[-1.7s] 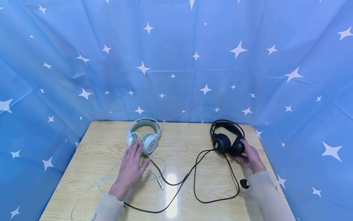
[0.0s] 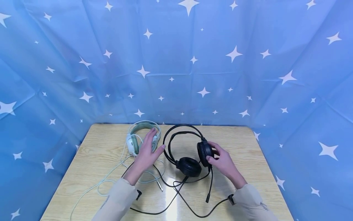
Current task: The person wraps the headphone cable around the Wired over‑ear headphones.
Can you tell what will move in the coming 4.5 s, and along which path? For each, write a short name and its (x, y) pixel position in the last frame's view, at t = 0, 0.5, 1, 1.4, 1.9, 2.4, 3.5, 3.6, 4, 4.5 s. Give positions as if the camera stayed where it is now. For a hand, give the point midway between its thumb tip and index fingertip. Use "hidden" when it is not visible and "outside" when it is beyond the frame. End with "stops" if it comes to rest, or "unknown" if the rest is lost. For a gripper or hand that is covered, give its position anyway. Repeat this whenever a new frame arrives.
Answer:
black wired over-ear headphones: (189, 152) (182, 157) (178, 160) (177, 160) (178, 160) (179, 156) (165, 135) (164, 133) (161, 128) (149, 125)
left hand: (165, 137) (163, 133) (169, 141) (171, 145) (169, 148) (169, 142) (145, 132) (144, 132) (139, 131) (131, 133)
right hand: (212, 150) (205, 153) (201, 155) (201, 154) (201, 154) (200, 151) (209, 154) (207, 155) (197, 158) (207, 169)

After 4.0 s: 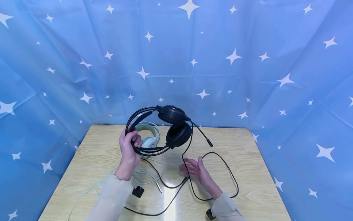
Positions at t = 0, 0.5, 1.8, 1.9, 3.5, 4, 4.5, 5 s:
black wired over-ear headphones: (161, 130) (149, 126) (169, 153) (169, 155) (171, 140) (171, 132) (168, 132) (167, 135)
left hand: (139, 132) (131, 134) (159, 142) (159, 143) (142, 132) (144, 131) (147, 133) (151, 134)
right hand: (196, 159) (206, 171) (201, 138) (200, 136) unknown

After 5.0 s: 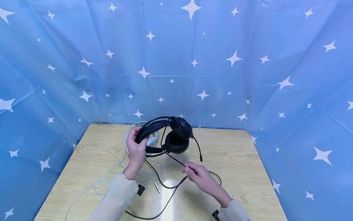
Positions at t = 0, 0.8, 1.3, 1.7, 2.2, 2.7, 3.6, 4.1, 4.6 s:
black wired over-ear headphones: (167, 135) (169, 140) (171, 147) (172, 154) (173, 160) (175, 164) (179, 162) (176, 149) (173, 136)
left hand: (151, 134) (156, 138) (158, 143) (159, 145) (158, 146) (158, 148) (155, 144) (150, 139) (147, 135)
right hand: (188, 172) (201, 160) (206, 152) (205, 144) (200, 139) (191, 140) (192, 151) (193, 154) (181, 155)

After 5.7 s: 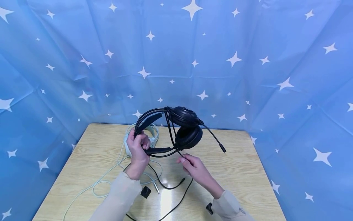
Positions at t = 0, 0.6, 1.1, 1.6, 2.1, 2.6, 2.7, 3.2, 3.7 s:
black wired over-ear headphones: (170, 130) (162, 123) (164, 126) (166, 132) (166, 140) (169, 147) (169, 147) (171, 153) (172, 159)
left hand: (147, 135) (143, 128) (146, 130) (150, 134) (153, 136) (159, 140) (160, 141) (163, 144) (163, 146)
right hand: (183, 162) (197, 163) (202, 164) (205, 162) (218, 154) (216, 152) (216, 149) (220, 141) (216, 132)

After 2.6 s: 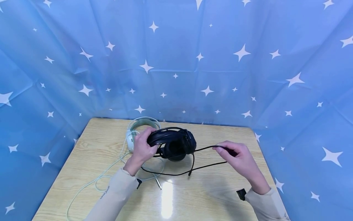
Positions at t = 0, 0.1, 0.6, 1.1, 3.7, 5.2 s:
black wired over-ear headphones: (172, 144) (172, 144) (174, 150) (175, 156) (181, 137) (175, 134)
left hand: (162, 136) (162, 137) (166, 141) (166, 143) (154, 136) (157, 134)
right hand: (221, 150) (221, 148) (225, 138) (221, 130) (190, 164) (186, 168)

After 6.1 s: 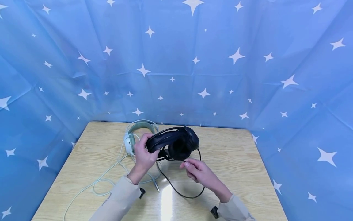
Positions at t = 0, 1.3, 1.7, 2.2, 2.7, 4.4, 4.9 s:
black wired over-ear headphones: (174, 143) (172, 153) (173, 159) (174, 162) (175, 164) (177, 141) (177, 139)
left hand: (162, 142) (163, 149) (164, 152) (165, 153) (163, 150) (151, 139) (153, 137)
right hand: (188, 167) (211, 145) (208, 141) (200, 137) (193, 143) (190, 168) (183, 167)

